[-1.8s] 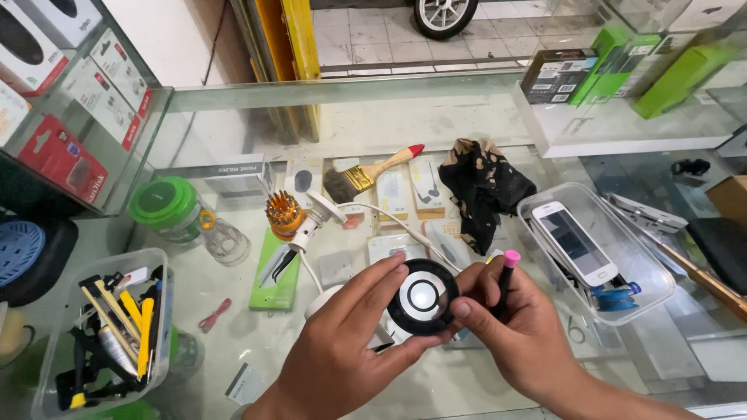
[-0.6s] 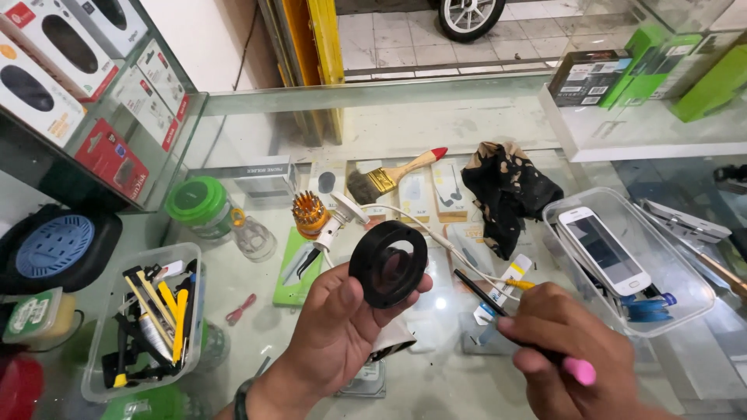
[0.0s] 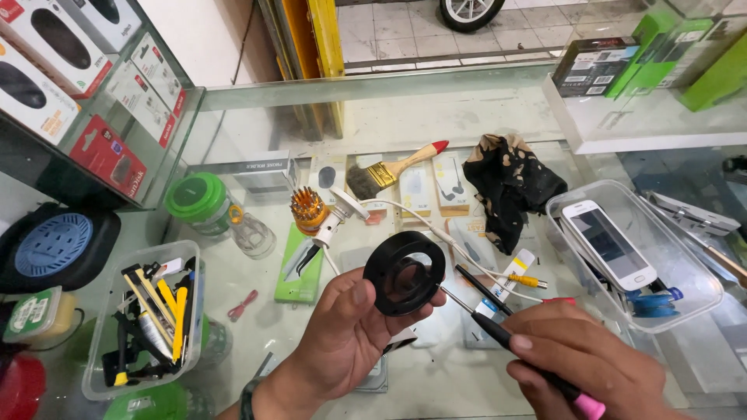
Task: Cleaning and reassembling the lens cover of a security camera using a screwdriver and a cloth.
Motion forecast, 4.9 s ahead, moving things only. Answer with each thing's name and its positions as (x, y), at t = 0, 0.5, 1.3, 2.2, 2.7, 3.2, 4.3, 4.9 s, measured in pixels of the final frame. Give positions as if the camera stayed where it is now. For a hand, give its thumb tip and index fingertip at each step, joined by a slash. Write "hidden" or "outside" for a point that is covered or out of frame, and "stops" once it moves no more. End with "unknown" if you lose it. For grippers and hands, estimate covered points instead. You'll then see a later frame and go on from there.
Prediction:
round black lens cover: (405, 273) (408, 276) (416, 282) (412, 273) (413, 271) (410, 269) (409, 267) (401, 251)
black screwdriver with pink cap: (519, 350) (515, 347) (527, 346) (517, 327) (516, 324) (514, 322) (510, 305) (479, 270)
left hand: (370, 285)/(420, 277) (375, 289)/(423, 278) (385, 300)/(429, 280) (383, 284)/(425, 282) (384, 284)/(423, 280) (382, 280)/(424, 275) (387, 284)/(419, 276) (399, 287)/(397, 241)
right hand: (512, 362)/(517, 340) (502, 359)/(514, 336) (504, 347)/(538, 329) (525, 370)/(585, 346) (537, 356)/(578, 345) (533, 357)/(587, 345) (557, 334)/(611, 333) (502, 287)/(513, 277)

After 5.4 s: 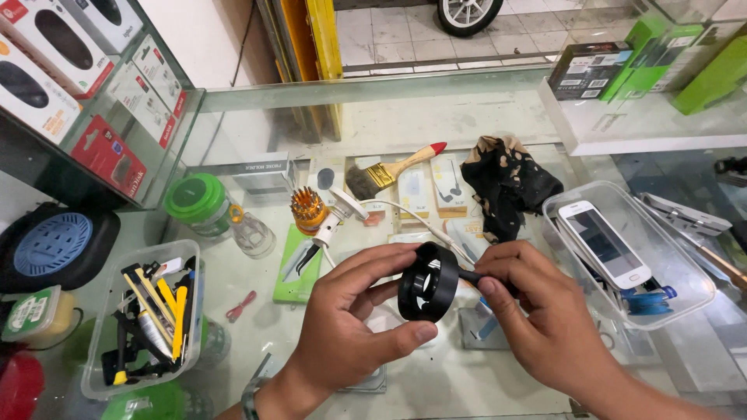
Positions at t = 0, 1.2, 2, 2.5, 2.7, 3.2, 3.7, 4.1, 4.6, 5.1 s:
black screwdriver with pink cap: (473, 278) (484, 289) (474, 281) (473, 279) (484, 287) (484, 288) (489, 291) (492, 294) (492, 285) (493, 273)
left hand: (430, 330)/(416, 261) (440, 336)/(420, 261) (440, 335)/(420, 260) (439, 328)/(422, 259) (442, 333)/(425, 261) (431, 325)/(420, 260) (424, 316)/(419, 256) (425, 318)/(420, 258) (430, 312)/(414, 248) (424, 324)/(417, 242)
right hand: (485, 282)/(475, 285) (468, 294)/(475, 291) (479, 282)/(470, 292) (480, 282)/(470, 290) (474, 294)/(483, 285) (468, 293)/(480, 291) (473, 291)/(475, 291) (478, 288)/(469, 290) (482, 291)/(492, 287) (492, 284)/(494, 273)

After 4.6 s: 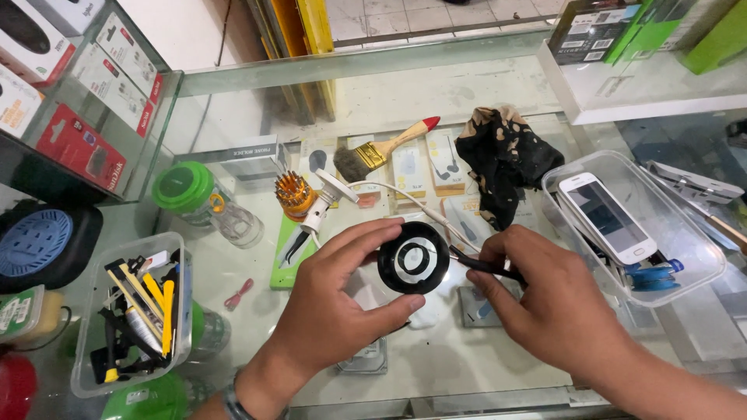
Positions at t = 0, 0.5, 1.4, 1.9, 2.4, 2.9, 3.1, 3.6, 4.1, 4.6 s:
round black lens cover: (413, 258) (418, 271) (422, 268) (439, 281) (454, 260) (460, 273) (443, 289) (456, 278) (482, 229) (512, 240)
black screwdriver with pink cap: (488, 267) (479, 251) (478, 238) (466, 242) (476, 222) (499, 234) (485, 253) (478, 246) (508, 196) (484, 193)
white security camera: (369, 297) (369, 297) (369, 297) (369, 297) (372, 307) (359, 272) (369, 266) stops
left hand: (421, 299)/(403, 232) (417, 310)/(407, 225) (425, 309)/(407, 228) (427, 324)/(425, 246) (329, 331)/(390, 284) (376, 312)/(366, 241) (389, 301)/(375, 234) (397, 303)/(392, 234) (394, 299)/(384, 226) (391, 303)/(386, 230)
right hand: (477, 274)/(487, 269) (487, 267)/(489, 255) (496, 257)/(476, 247) (443, 334)/(473, 253) (450, 306)/(492, 226) (464, 325)/(510, 245) (447, 340)/(490, 266) (478, 327)/(505, 248) (475, 258)/(510, 195) (501, 263)/(495, 206)

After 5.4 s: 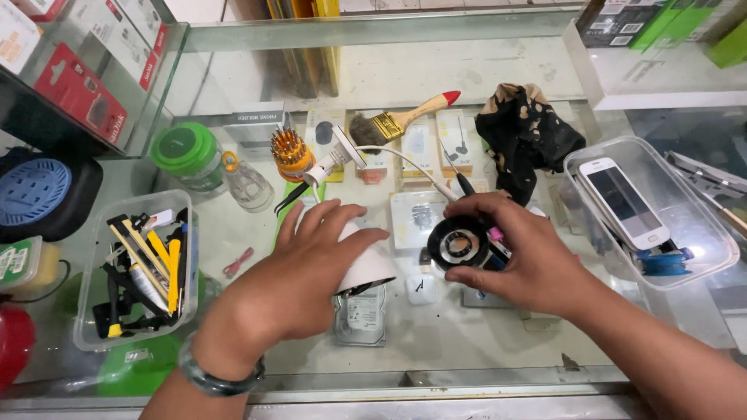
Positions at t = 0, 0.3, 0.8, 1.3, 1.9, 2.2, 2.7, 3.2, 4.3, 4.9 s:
round black lens cover: (459, 244) (460, 265) (361, 224) (376, 219) (426, 244) (433, 251) (433, 259) (427, 275) (438, 283) (429, 283)
black screwdriver with pink cap: (472, 196) (502, 211) (438, 207) (374, 231) stops
black cloth with beige patches: (525, 135) (525, 135) (525, 135) (527, 133) (477, 213) (471, 231) (472, 248) (474, 263) (482, 270) (483, 264)
left hand: (301, 293)/(382, 239) (414, 254)/(412, 211) (354, 204)/(355, 206) (343, 192)/(392, 168) (406, 230)/(438, 198) (425, 252)/(454, 208) (414, 257)/(454, 216) (400, 250)/(467, 240) (415, 259)/(477, 258) (396, 252)/(472, 248)
right hand: (449, 277)/(452, 211) (453, 325)/(483, 235) (432, 260)/(431, 231) (500, 195)/(524, 185) (502, 235)/(504, 218) (464, 272)/(453, 259) (472, 273)/(446, 270) (473, 295)/(442, 288) (459, 326)/(449, 320) (484, 309)/(467, 303)

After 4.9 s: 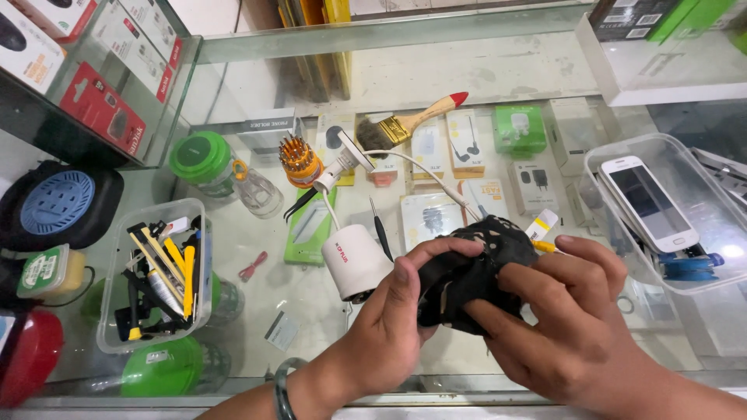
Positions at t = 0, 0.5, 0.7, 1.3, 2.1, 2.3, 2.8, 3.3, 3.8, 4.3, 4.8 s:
round black lens cover: (434, 288) (439, 306) (441, 300) (445, 293) (441, 300) (442, 305) (435, 296) (448, 299) (446, 323) (448, 324) (440, 310)
black cloth with beige patches: (484, 271) (494, 299) (487, 281) (496, 277) (484, 297) (481, 305) (479, 310) (492, 307) (485, 325) (498, 328) (486, 322)
left hand: (399, 258)/(478, 253) (401, 284)/(481, 256) (410, 282)/(473, 253) (425, 301)/(469, 252) (417, 270)/(476, 267) (419, 283)/(472, 264) (397, 274)/(473, 258) (416, 284)/(477, 261) (420, 271)/(491, 271) (400, 270)/(487, 292) (387, 256)/(474, 276)
right hand: (491, 315)/(474, 308) (498, 325)/(490, 307) (507, 302)/(481, 293) (495, 310)/(473, 290) (464, 330)/(454, 309) (461, 343)/(457, 335) (459, 354)/(452, 334) (460, 325)/(474, 294) (473, 351)/(460, 333) (504, 385)/(471, 358) (467, 362)/(474, 320)

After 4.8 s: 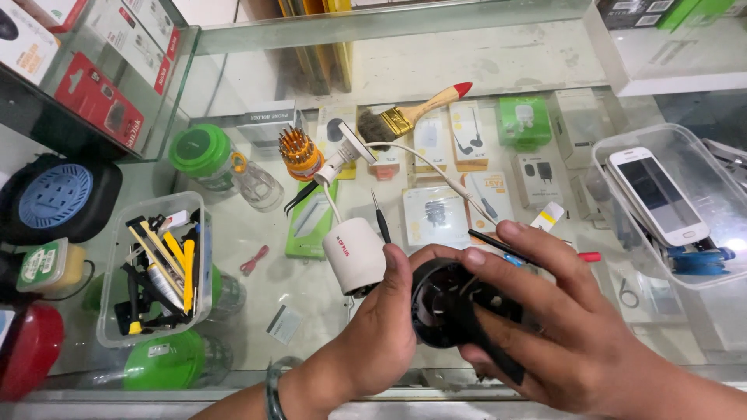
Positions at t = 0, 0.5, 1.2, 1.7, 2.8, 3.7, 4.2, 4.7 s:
round black lens cover: (444, 303) (434, 269) (446, 258) (454, 274) (461, 282) (456, 291) (461, 283) (458, 284)
black cloth with beige patches: (490, 315) (549, 248) (641, 203) (517, 251) (512, 250) (521, 264) (517, 249) (514, 266)
left hand: (390, 248)/(479, 269) (405, 253)/(454, 230) (484, 308)/(424, 197) (489, 315)/(439, 207) (493, 331)/(436, 198) (482, 338)/(444, 210) (483, 330)/(442, 209) (486, 331)/(441, 212)
right hand: (471, 356)/(478, 313) (616, 200)/(562, 180) (710, 166)/(721, 124) (487, 306)/(475, 271) (517, 309)/(480, 290) (504, 357)/(467, 315) (508, 312)/(483, 269) (531, 309)/(498, 285)

